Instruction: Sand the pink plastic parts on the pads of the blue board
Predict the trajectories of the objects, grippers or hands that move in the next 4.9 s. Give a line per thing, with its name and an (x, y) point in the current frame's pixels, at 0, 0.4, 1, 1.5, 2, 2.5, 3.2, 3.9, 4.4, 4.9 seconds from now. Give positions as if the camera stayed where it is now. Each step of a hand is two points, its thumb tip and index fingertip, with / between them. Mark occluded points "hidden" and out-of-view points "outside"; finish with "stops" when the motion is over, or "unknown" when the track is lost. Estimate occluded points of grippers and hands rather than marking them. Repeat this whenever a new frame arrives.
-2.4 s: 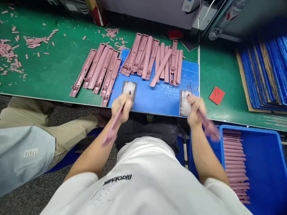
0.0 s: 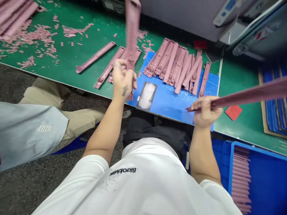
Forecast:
long pink plastic shell: (131, 42) (138, 66) (189, 86) (176, 75) (130, 71) (131, 71) (127, 74) (139, 113) (136, 102) (138, 58)
long pink plastic shell: (242, 97) (257, 119) (240, 96) (244, 100) (252, 124) (252, 120) (244, 122) (207, 134) (248, 118) (277, 105)
left hand: (132, 67)/(130, 66) (151, 81)/(144, 87) (172, 92)/(155, 102) (165, 92)/(150, 102) (146, 77)/(135, 91) (151, 83)/(137, 94) (148, 81)/(135, 94) (146, 114)/(138, 101) (152, 98)/(146, 98) (154, 68)/(142, 85)
right hand: (209, 101)/(206, 105) (231, 113)/(220, 122) (217, 106)/(209, 116) (216, 107)/(206, 114) (241, 112)/(228, 124) (242, 112)/(228, 124) (235, 113)/(229, 125) (213, 139)/(211, 129) (235, 112)/(228, 114) (254, 103)/(235, 117)

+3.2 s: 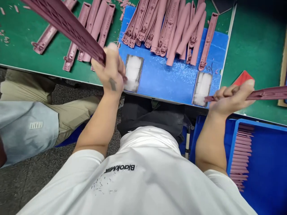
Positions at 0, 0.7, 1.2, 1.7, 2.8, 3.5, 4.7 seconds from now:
long pink plastic shell: (76, 33) (121, 97) (108, 81) (93, 4) (118, 6) outside outside
long pink plastic shell: (260, 94) (208, 114) (261, 86) outside (282, 45) outside (272, 30)
left hand: (115, 44)/(109, 72) (126, 97)/(119, 81) (127, 73)/(124, 75) (123, 22)/(117, 57) (128, 33)/(119, 46) (131, 13)/(128, 32) (136, 20)/(129, 52)
right hand: (248, 83)/(238, 100) (214, 119)/(213, 108) (250, 79)/(238, 85) (283, 61)/(246, 89) (257, 51)/(239, 76) (270, 27)/(240, 56) (249, 43)/(231, 69)

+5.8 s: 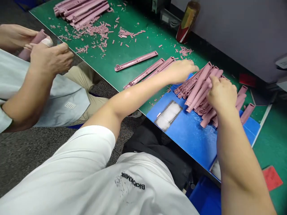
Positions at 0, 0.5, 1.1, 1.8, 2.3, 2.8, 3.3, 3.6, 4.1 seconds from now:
long pink plastic shell: (143, 74) (144, 71) (222, 148) (191, 105) (165, 102) (167, 106) (166, 105) (156, 138) (150, 120)
long pink plastic shell: (166, 84) (171, 83) (242, 166) outside outside outside outside (242, 203) (262, 214)
right hand: (211, 89)/(209, 77) (169, 85)/(167, 84) (236, 168)/(229, 180) (267, 178)/(245, 182) (277, 191)/(259, 199) (275, 196)/(262, 205) (241, 182)/(244, 197) (244, 209)/(243, 185) (244, 177)/(246, 180)

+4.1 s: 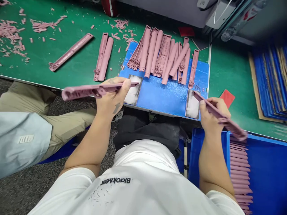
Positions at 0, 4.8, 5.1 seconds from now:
long pink plastic shell: (99, 90) (108, 119) (108, 72)
long pink plastic shell: (220, 116) (214, 128) (225, 84)
left hand: (129, 79)/(129, 83) (129, 85)/(129, 98) (137, 45)/(142, 42)
right hand: (204, 100)/(208, 103) (209, 101)/(201, 104) (201, 68)/(194, 67)

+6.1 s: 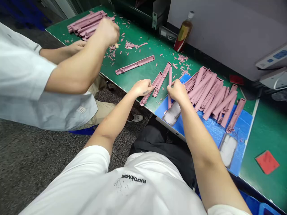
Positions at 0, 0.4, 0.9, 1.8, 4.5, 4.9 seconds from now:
long pink plastic shell: (151, 88) (169, 65) (182, 70) (195, 71) (146, 120) (182, 104)
long pink plastic shell: (170, 87) (283, 132) outside outside outside outside
left hand: (152, 90)/(149, 88) (176, 82)/(170, 83) (196, 89)/(179, 97) (199, 91)/(182, 98) (183, 131)/(169, 130) (193, 128)/(190, 117)
right hand: (169, 88)/(169, 84) (254, 127)/(254, 128) outside/(275, 167) (272, 140)/(266, 155) (256, 170)/(242, 170) (273, 185)/(261, 171)

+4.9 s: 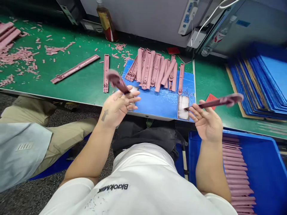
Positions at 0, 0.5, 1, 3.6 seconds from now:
long pink plastic shell: (120, 84) (105, 75) (118, 50) (129, 67)
long pink plastic shell: (216, 103) (230, 105) (225, 75) hidden
left hand: (129, 98)/(131, 92) (131, 74)/(126, 90) (130, 62)/(124, 82) (140, 71)/(131, 86)
right hand: (202, 110)/(198, 106) (208, 89)/(204, 102) (209, 82)/(204, 97) unknown

